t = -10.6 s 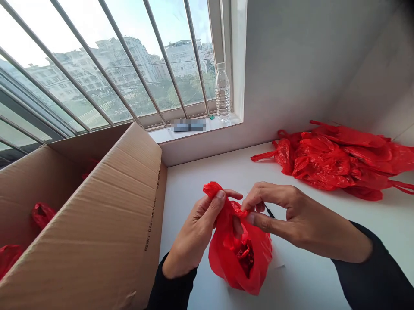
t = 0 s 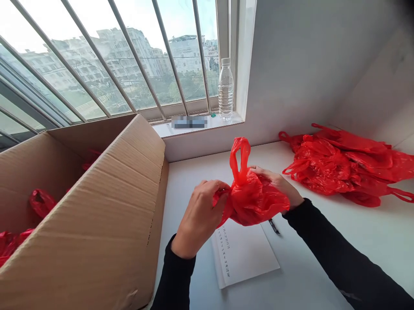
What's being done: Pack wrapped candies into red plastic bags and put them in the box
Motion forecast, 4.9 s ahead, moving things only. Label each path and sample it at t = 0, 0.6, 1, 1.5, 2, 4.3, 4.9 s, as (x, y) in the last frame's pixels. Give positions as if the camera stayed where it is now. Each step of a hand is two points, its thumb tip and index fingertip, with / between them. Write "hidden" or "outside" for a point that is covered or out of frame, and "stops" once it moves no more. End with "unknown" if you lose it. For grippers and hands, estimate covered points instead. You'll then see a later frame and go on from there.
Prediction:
red plastic bag of wrapped candies: (251, 195) (222, 202) (223, 195) (219, 189) (231, 190) (239, 209) (242, 218)
left hand: (223, 193)/(233, 196) (220, 183)/(226, 187) (221, 182)/(225, 187) (193, 176)/(195, 179) (224, 198)/(226, 187) (216, 213)/(226, 194) (225, 219)/(223, 228)

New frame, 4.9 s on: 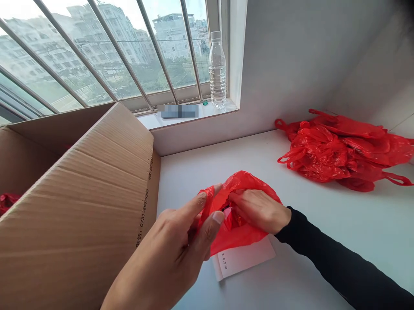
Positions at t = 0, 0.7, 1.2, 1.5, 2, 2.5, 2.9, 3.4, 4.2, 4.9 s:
left hand: (219, 219)/(217, 229) (218, 211)/(219, 214) (220, 212)/(213, 232) (218, 202)/(215, 211) (220, 210)/(217, 220) (219, 206)/(213, 226) (218, 205)/(211, 223) (219, 207)/(211, 222) (219, 208)/(210, 226) (221, 201)/(210, 217)
right hand: (238, 205)/(235, 211) (234, 212)/(235, 204) (231, 205)/(231, 205) (232, 189)/(236, 196) (217, 204)/(215, 201) (217, 200)/(221, 200) (222, 203)/(223, 200) (233, 217)/(235, 213) (232, 201)/(225, 197) (224, 203)/(220, 205)

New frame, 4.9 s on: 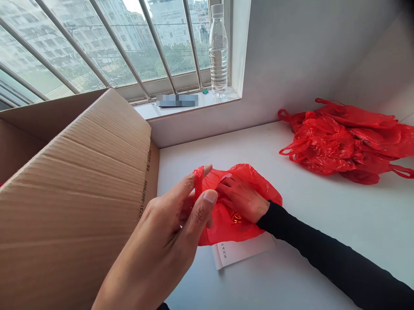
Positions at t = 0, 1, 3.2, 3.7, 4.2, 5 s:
left hand: (220, 194)/(209, 210) (217, 195)/(207, 208) (218, 196)/(217, 200) (219, 202)/(218, 197) (227, 198)/(216, 221) (222, 204)/(218, 207)
right hand: (224, 197)/(220, 198) (225, 192)/(221, 190) (243, 193)/(238, 193) (235, 218)/(224, 204) (254, 196)/(243, 191) (257, 197)/(250, 202)

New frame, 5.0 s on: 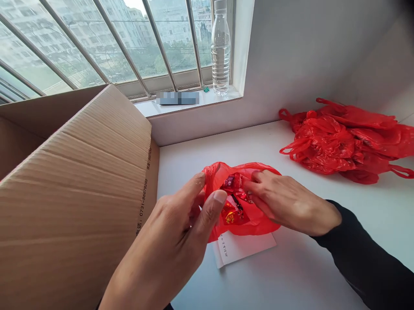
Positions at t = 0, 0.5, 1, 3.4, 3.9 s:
red plastic bag of wrapped candies: (238, 201) (240, 202) (240, 203) (236, 197) (249, 193)
left hand: (225, 201)/(220, 205) (228, 201)/(223, 210) (223, 202)/(218, 217) (208, 181)/(206, 195) (177, 172)/(172, 146)
right hand: (259, 196)/(251, 200) (253, 204)/(239, 202) (230, 194)/(224, 191) (258, 191)/(256, 199) (341, 165)/(364, 179)

